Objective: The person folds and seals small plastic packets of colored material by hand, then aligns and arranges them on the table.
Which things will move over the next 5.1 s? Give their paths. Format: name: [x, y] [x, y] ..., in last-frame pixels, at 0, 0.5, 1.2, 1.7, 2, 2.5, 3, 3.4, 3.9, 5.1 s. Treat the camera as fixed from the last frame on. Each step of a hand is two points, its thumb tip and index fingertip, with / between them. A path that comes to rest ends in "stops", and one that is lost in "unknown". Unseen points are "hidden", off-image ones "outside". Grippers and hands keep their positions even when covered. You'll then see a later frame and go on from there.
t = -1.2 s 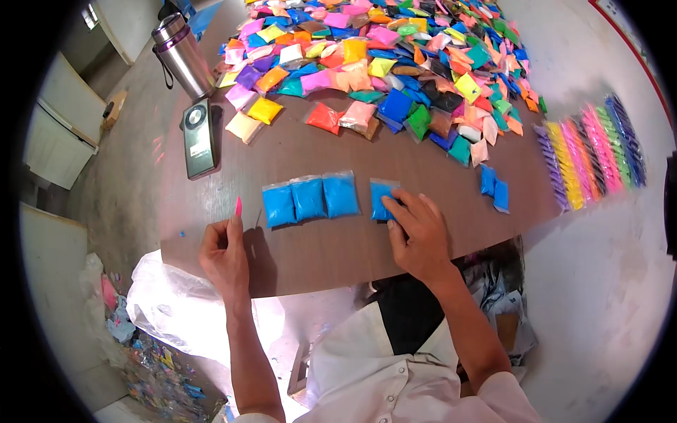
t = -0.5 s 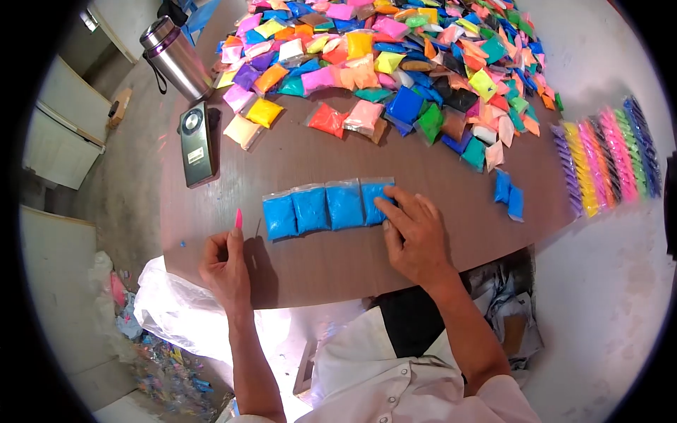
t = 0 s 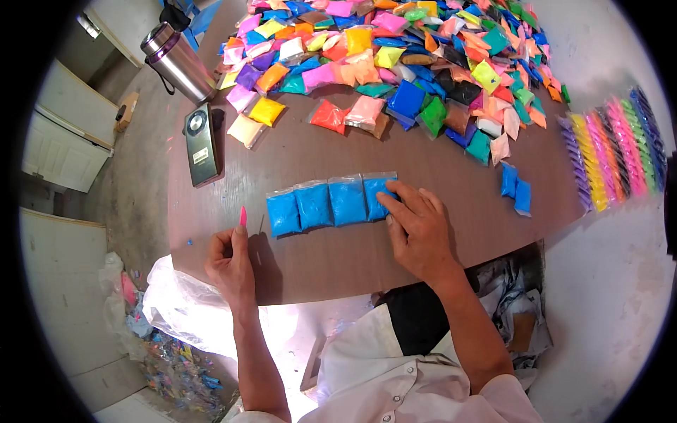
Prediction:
blue plastic packet: hidden hidden hidden hidden hidden [473, 131] [453, 231] [419, 269] [414, 274] [414, 272]
thin pink plastic tool: [243, 220] [244, 219] [242, 222] [241, 220] [242, 219] [241, 222] [248, 240] [256, 245] stops
left hand: [238, 228]/[241, 238] [237, 227]/[241, 236] [236, 228]/[240, 241] [236, 229]/[239, 243] [236, 229]/[240, 241] [237, 230]/[240, 241] [248, 244]/[241, 241] [412, 280]/[408, 276] [411, 274]/[408, 278] [415, 279]/[412, 271]
right hand: [395, 219]/[386, 199] [395, 218]/[386, 197] [402, 221]/[393, 195] [445, 95]/[449, 93] [442, 93]/[449, 92] [488, 143]/[486, 145] [465, 251]/[467, 225] [427, 288]/[427, 263] [427, 274]/[424, 263] [432, 264]/[428, 264]

